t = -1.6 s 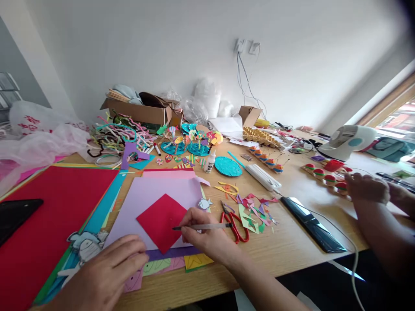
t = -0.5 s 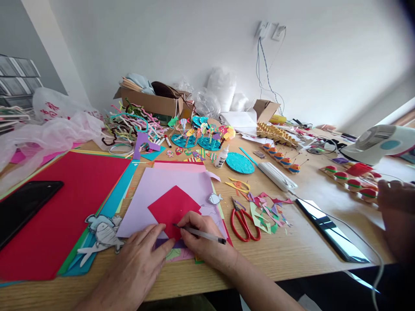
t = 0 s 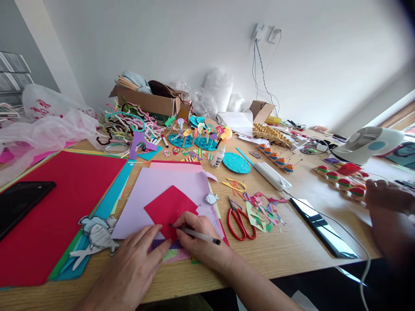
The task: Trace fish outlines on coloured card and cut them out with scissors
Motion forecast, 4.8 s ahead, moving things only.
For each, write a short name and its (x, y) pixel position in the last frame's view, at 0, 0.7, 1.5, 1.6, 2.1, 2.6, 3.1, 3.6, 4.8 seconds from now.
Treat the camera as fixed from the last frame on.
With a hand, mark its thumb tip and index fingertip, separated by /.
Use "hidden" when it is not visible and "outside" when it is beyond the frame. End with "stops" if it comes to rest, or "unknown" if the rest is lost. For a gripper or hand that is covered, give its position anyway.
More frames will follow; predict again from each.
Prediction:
right hand: (180, 232)/(173, 231) (186, 239)/(182, 240) (180, 232)/(174, 233) (180, 232)/(174, 232) (185, 236)/(180, 236) (185, 235)/(181, 236) (181, 232)/(176, 233) (187, 240)/(183, 241) (187, 239)/(184, 240)

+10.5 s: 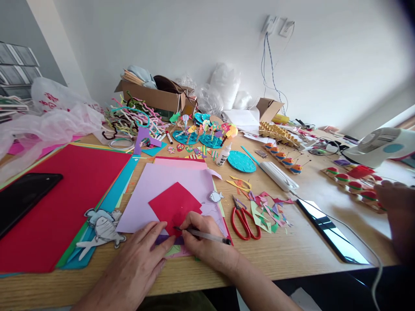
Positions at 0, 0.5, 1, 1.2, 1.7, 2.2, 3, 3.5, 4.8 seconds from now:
translucent pen with black ends: (203, 235) (203, 235) (229, 226) (233, 229) (218, 242) (204, 249) (206, 248) (221, 244) (208, 226)
small red card piece: (175, 207) (175, 207) (175, 207) (175, 207) (175, 207) (175, 210) (174, 211) (174, 209) (178, 217)
left hand: (153, 249)/(174, 238) (154, 250)/(174, 238) (153, 251)/(175, 237) (151, 247)/(169, 231) (155, 195)/(160, 190) (175, 189)/(175, 183) (181, 188)/(181, 183) (181, 183)/(186, 180) (166, 198)/(181, 189)
right hand: (186, 233)/(181, 234) (186, 233)/(181, 235) (206, 213)/(201, 214) (212, 213)/(205, 214) (205, 232)/(196, 222) (196, 243)/(188, 239) (197, 241)/(189, 238) (211, 234)/(203, 226) (206, 216)/(199, 203)

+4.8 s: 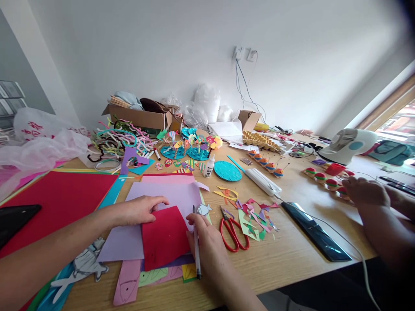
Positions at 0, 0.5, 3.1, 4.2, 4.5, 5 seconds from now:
translucent pen with black ends: (196, 242) (227, 224) (197, 259) (118, 234) (102, 244) (123, 202)
bunch of paper sea-creature templates: (85, 263) (85, 263) (67, 250) (57, 251) (41, 237) (58, 242)
small striped paper fish template: hidden hidden hidden hidden (89, 252) (99, 211)
left hand: (152, 218)/(169, 206) (148, 215)/(163, 209) (64, 238)/(68, 245) (53, 252)/(64, 244) (41, 238)/(69, 213) (49, 244)/(78, 218)
right hand: (194, 232)/(186, 219) (216, 211)/(210, 210) (185, 252)/(171, 250) (108, 242)/(97, 232) (96, 247)/(89, 238) (101, 212)/(107, 202)

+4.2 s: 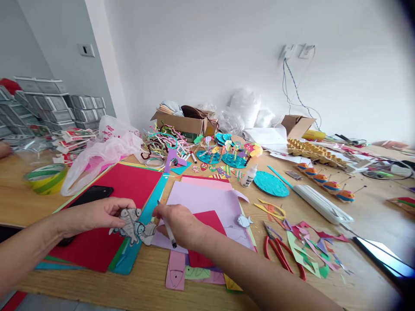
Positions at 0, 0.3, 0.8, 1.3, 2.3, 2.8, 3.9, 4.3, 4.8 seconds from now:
translucent pen with black ends: (167, 225) (154, 230) (173, 197) (243, 213) (231, 233) (218, 232) (213, 235) (213, 234) (251, 232)
bunch of paper sea-creature templates: (132, 226) (123, 213) (130, 219) (143, 235) (148, 243) stops
small striped paper fish template: hidden (145, 234) (156, 201) (216, 211) (203, 232) (198, 233) stops
left hand: (126, 226)/(132, 222) (120, 213)/(133, 198) (124, 220)/(139, 204) (139, 224)/(151, 215) (199, 233)/(193, 235) (177, 231)/(191, 242) (183, 232)/(196, 242) (184, 238)/(198, 246) (182, 238)/(198, 246)
right hand: (160, 230)/(152, 219) (150, 231)/(144, 222) (157, 202)/(161, 195) (218, 209)/(223, 204) (213, 228)/(215, 224) (208, 231)/(208, 228) (206, 233)/(203, 228) (209, 230)/(205, 225) (233, 220)/(231, 222)

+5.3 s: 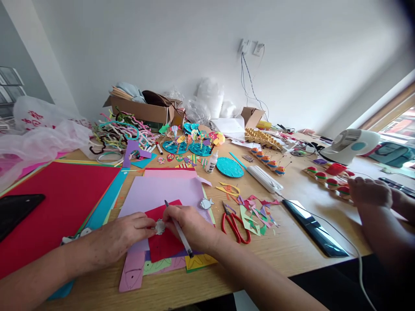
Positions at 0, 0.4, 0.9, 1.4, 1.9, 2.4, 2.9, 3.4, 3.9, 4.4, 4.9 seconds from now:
left hand: (142, 237)/(159, 239) (132, 219)/(153, 224) (144, 219)/(157, 231) (154, 224)/(161, 238) (157, 222)/(158, 235) stops
right hand: (170, 224)/(165, 226) (172, 232)/(163, 230) (172, 230)/(164, 228) (167, 224)/(164, 227) (169, 234)/(166, 235) (163, 233)/(158, 234) stops

